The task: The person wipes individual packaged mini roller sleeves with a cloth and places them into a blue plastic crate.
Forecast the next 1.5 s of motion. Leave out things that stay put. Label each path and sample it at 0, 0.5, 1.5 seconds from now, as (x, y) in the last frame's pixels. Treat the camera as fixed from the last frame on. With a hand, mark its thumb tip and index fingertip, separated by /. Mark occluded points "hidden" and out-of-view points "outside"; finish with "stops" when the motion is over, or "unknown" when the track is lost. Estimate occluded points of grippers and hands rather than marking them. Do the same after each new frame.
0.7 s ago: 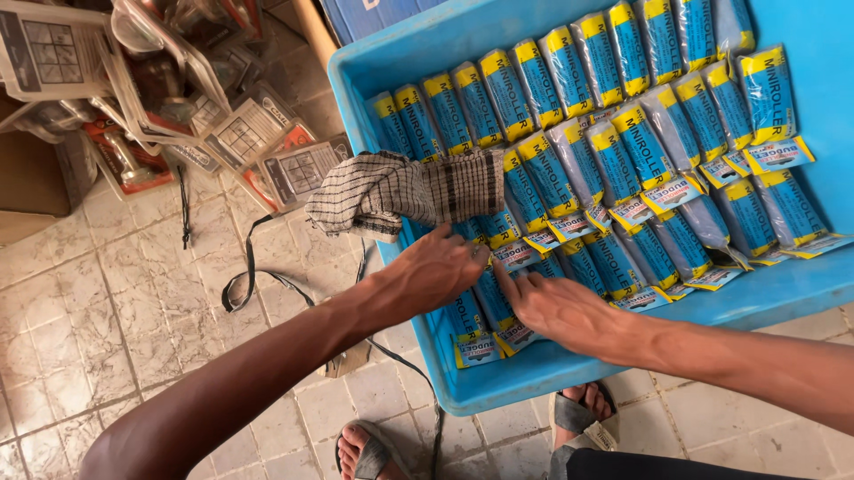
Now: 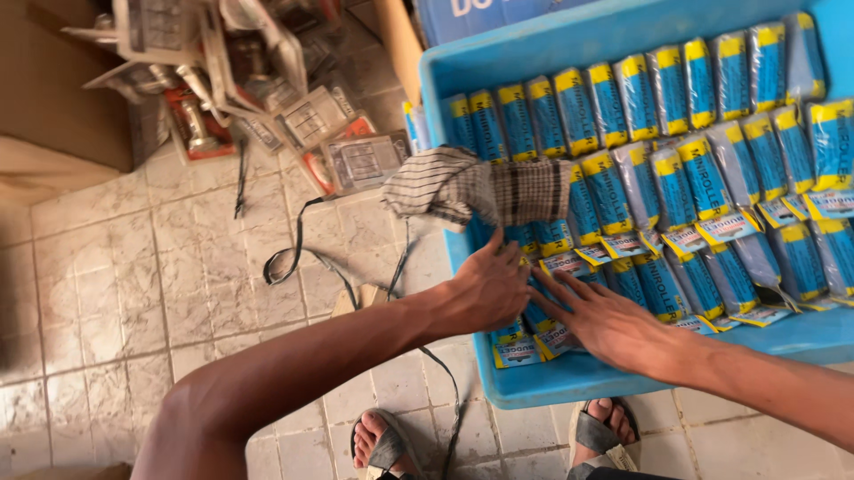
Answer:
left hand: (529, 299)/(512, 289) (434, 202)/(437, 166) (417, 159)/(434, 126)
right hand: (570, 338)/(530, 295) (535, 248)/(516, 223) (449, 164)/(453, 144)

